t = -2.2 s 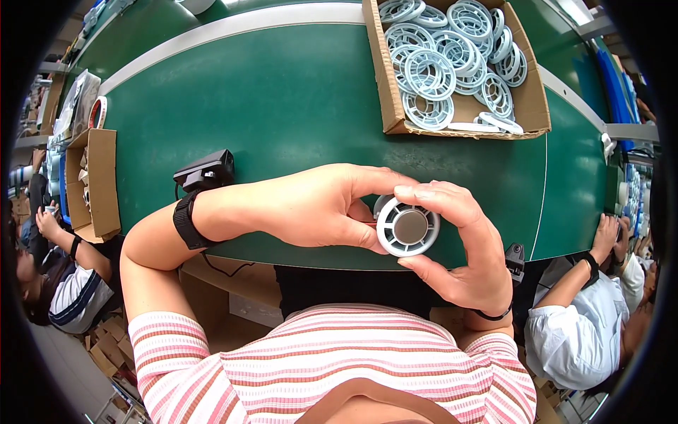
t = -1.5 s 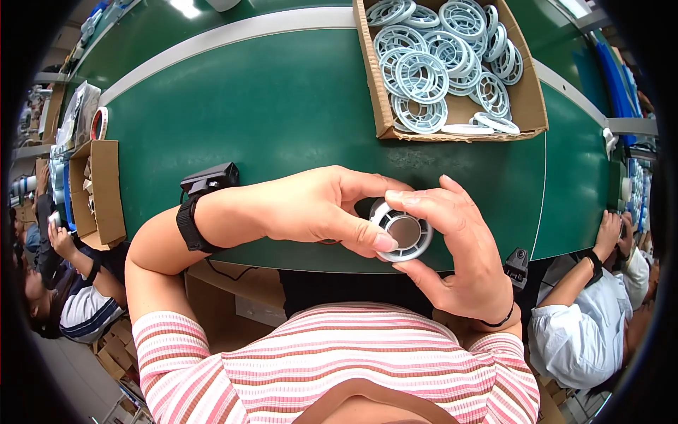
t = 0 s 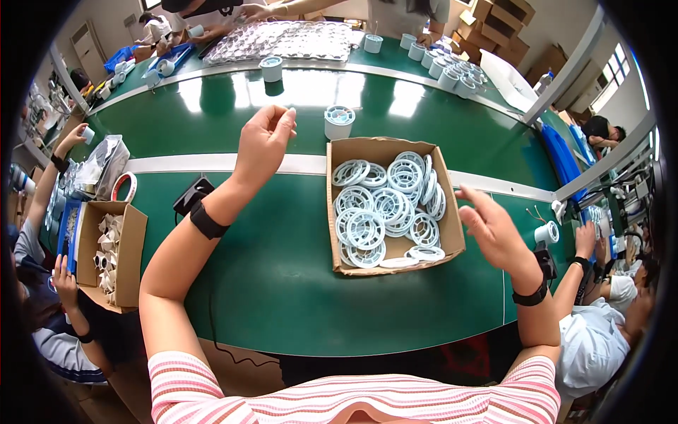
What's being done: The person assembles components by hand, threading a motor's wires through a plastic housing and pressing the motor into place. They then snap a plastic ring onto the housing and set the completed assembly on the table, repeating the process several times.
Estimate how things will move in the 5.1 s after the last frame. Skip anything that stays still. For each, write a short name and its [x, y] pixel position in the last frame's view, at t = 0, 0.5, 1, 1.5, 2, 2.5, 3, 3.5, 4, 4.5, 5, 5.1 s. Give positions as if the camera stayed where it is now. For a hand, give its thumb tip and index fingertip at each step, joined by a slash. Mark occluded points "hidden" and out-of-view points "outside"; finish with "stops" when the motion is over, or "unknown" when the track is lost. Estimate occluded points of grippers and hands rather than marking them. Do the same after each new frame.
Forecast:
light blue motor housing: [339, 122] [362, 119] [421, 47] stops
light blue motor housing: hidden hidden hidden [452, 81] [418, 81] [315, 136] [316, 247] stops
light blue motor housing: hidden hidden hidden hidden hidden [305, 102] [296, 194] stops
light blue motor housing: hidden hidden hidden hidden hidden hidden hidden hidden [422, 65] [353, 124] [295, 213] [295, 213]
light blue motor housing: hidden hidden hidden hidden hidden hidden hidden hidden hidden [353, 93] [306, 152] [306, 152]
left hand: [295, 116]/[292, 125] [293, 122]/[287, 107] [277, 121]/[270, 110] [276, 117]/[270, 113] [292, 120]/[287, 122] [320, 224]/[336, 240] [251, 137]/[257, 134] stops
right hand: [462, 206]/[460, 182] [363, 125]/[348, 100] [407, 56]/[422, 40] [440, 83]/[454, 72] [408, 92]/[415, 71] [314, 163]/[303, 126] [326, 246]/[298, 206] [425, 60]/[435, 51] [410, 65]/[430, 57] [350, 145]/[352, 113] [319, 171]/[304, 133] [369, 77]/[374, 63]

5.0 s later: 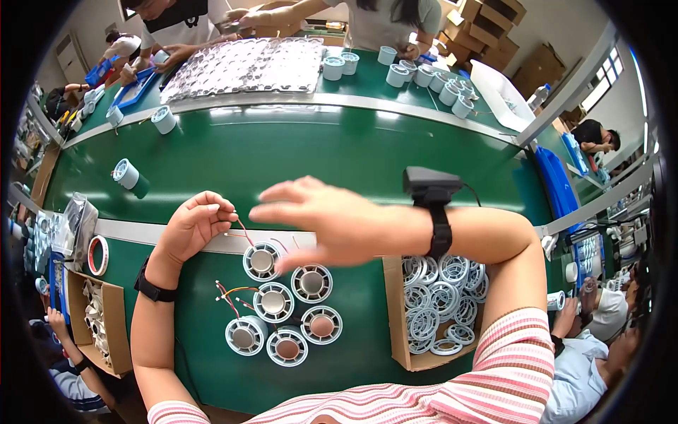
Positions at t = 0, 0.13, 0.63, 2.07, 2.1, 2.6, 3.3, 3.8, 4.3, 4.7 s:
cardboard box of plastic rings: [436, 305] [436, 305] [436, 305] [436, 305] [436, 305] [436, 305] [436, 305] [436, 305] [439, 266] [420, 251]
light blue motor housing: [397, 75] [397, 75] [397, 75] [397, 75] [397, 75] [384, 117] [345, 234] [319, 280] stops
light blue motor housing: [321, 324] [321, 324] [321, 324] [321, 324] [321, 324] [321, 324] [321, 324] [321, 324] [341, 354] [355, 372]
left hand: [212, 205]/[221, 202] [212, 205]/[220, 202] [203, 203]/[210, 201] [214, 205]/[221, 203] [213, 206]/[220, 203] [214, 209]/[220, 209] [213, 190]/[224, 188] [191, 188]/[198, 181] [316, 361]/[345, 341] [339, 378]/[368, 356]
right hand: [287, 256]/[267, 209] [345, 122]/[351, 102] [443, 98]/[449, 85] [301, 178]/[305, 170] [316, 143]/[323, 139] [393, 83]/[398, 67] [358, 237]/[333, 223] [403, 280]/[383, 261] [486, 277]/[489, 245] [471, 259]/[478, 228]

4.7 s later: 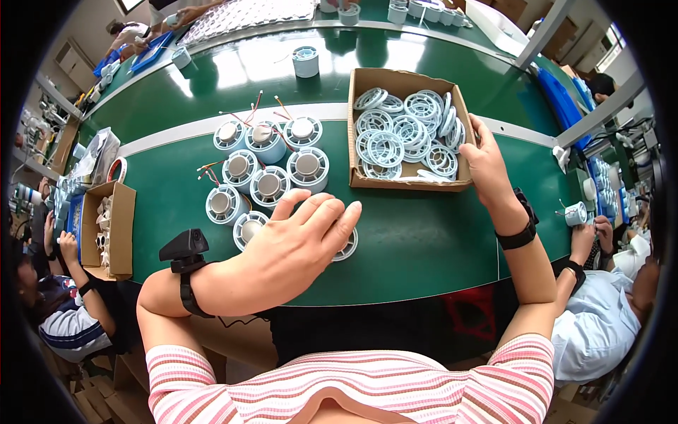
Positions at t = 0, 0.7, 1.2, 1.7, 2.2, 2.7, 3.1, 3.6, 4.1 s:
light blue motor housing: [339, 240] [339, 233] [341, 238] [358, 252] [370, 265] [373, 270] [373, 276] [375, 275] [375, 268]
light blue spoked ring: hidden [440, 125] [401, 235] [412, 236] [370, 266] [375, 270] [375, 276] [377, 276] [377, 269]
left hand: [323, 251]/[351, 214] [347, 260]/[346, 207] [347, 263]/[352, 211] [352, 279]/[363, 228] [356, 286]/[377, 237] [357, 288]/[379, 244] [357, 290]/[380, 245] [364, 280]/[380, 251] [364, 275]/[379, 249]
right hand: [464, 138]/[467, 110] [443, 159]/[443, 146] [401, 257]/[412, 210] [405, 261]/[421, 208] [381, 291]/[373, 228] [382, 292]/[364, 239] [377, 297]/[365, 245] [383, 292]/[368, 247] [376, 288]/[361, 242]

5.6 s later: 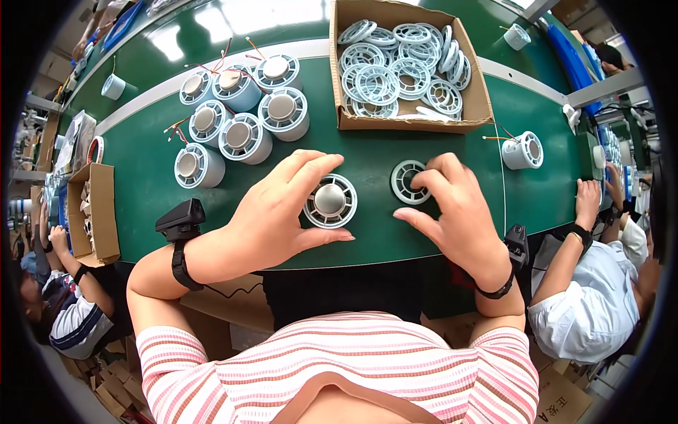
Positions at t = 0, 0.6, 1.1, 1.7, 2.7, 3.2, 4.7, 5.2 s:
light blue motor housing: [329, 200] [344, 213] [342, 208] [347, 213] [351, 214] [353, 216] [602, 149] hidden
light blue motor housing: [245, 138] [245, 138] [245, 138] [245, 138] [245, 138] [245, 138] [329, 209] [325, 193]
light blue spoked ring: [411, 182] [413, 187] [354, 211] [359, 217] [360, 217] [362, 219] [613, 147] hidden
light blue spoked ring: hidden hidden hidden hidden hidden hidden [405, 79] [391, 192]
left hand: [339, 235]/[339, 163] [342, 252]/[363, 188] [346, 242]/[365, 180] [349, 242]/[367, 188] [350, 243]/[367, 190] [346, 246]/[367, 199] [330, 239]/[339, 181] [340, 227]/[330, 161]
right hand: [417, 214]/[421, 189] [414, 216]/[409, 168] [350, 237]/[349, 164] [349, 244]/[357, 201] [348, 246]/[370, 206] [351, 246]/[379, 211] [393, 78]/[393, 65] [424, 195]/[411, 189]

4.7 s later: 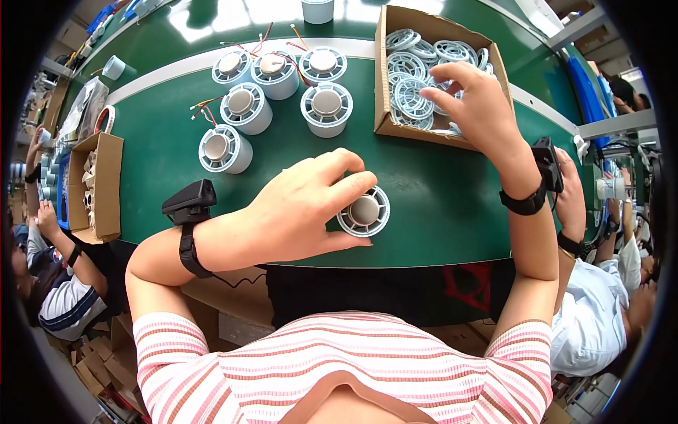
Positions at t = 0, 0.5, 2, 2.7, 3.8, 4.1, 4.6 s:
light blue motor housing: [362, 210] [360, 194] [381, 209] [490, 183] [551, 172] stops
light blue motor housing: [326, 108] [326, 108] [326, 108] [326, 110] [376, 190] [370, 194] [378, 210]
light blue spoked ring: [445, 95] [423, 202] [386, 211] [501, 182] [561, 171] stops
light blue spoked ring: hidden hidden hidden hidden [421, 207] [425, 208] [384, 214]
left hand: [355, 239]/[375, 184] [366, 228]/[367, 163] [370, 235]/[395, 182] [329, 154]/[357, 113] [365, 221]/[384, 157] [365, 223]/[382, 167] [375, 239]/[397, 185]
right hand: [430, 92]/[432, 79] [448, 206]/[439, 200] [390, 237]/[396, 181] [487, 195]/[498, 161] [424, 208]/[418, 184] [419, 225]/[428, 185] [380, 241]/[393, 163]

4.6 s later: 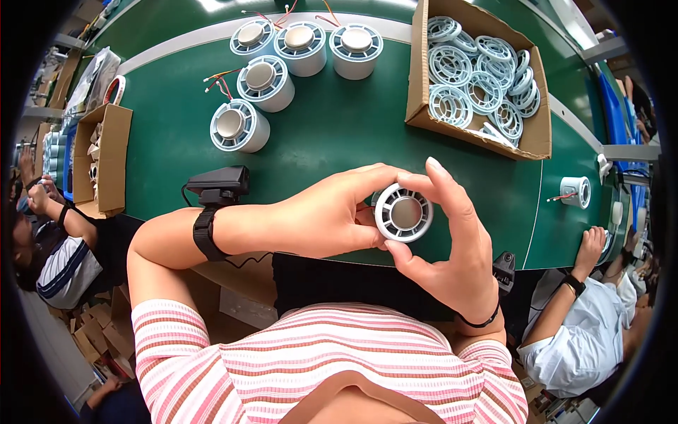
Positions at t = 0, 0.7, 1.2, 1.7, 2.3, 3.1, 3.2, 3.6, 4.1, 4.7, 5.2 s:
light blue motor housing: [355, 50] [355, 50] [355, 50] [355, 50] [355, 50] [355, 50] [355, 50] [355, 50] [355, 50] [368, 48] [394, 179]
light blue motor housing: [238, 126] [238, 126] [238, 126] [275, 149] [378, 191] [400, 200] [401, 202] [400, 203] [406, 203] [536, 191] hidden
light blue motor housing: [399, 211] [399, 215] [404, 214] [551, 196] [551, 196] [551, 196] [551, 196] [551, 196] [551, 196] [551, 196] hidden
light blue spoked ring: [404, 213] [404, 219] [409, 215] hidden hidden [563, 201] [563, 201] [563, 201] [563, 201] hidden hidden
light blue spoked ring: hidden hidden hidden hidden [480, 103] [455, 204] [448, 207] [404, 205] [409, 206] [546, 192] hidden
left hand: [391, 238]/[421, 183] [385, 250]/[416, 202] [395, 227]/[410, 183] [269, 182]/[284, 128] [381, 219]/[393, 154] [391, 231]/[417, 179] [390, 232]/[417, 179] [390, 233]/[423, 178] [399, 214]/[416, 184] [338, 72]/[375, 37] [379, 199]/[407, 145]
right hand: [396, 241]/[423, 163] [401, 245]/[412, 187] [406, 236]/[402, 195] [521, 152]/[528, 132] [490, 118]/[492, 102] [440, 228]/[476, 169] [432, 230]/[468, 167] [397, 234]/[423, 159] [398, 236]/[417, 174] [528, 199]/[544, 170] [497, 109]/[492, 95]

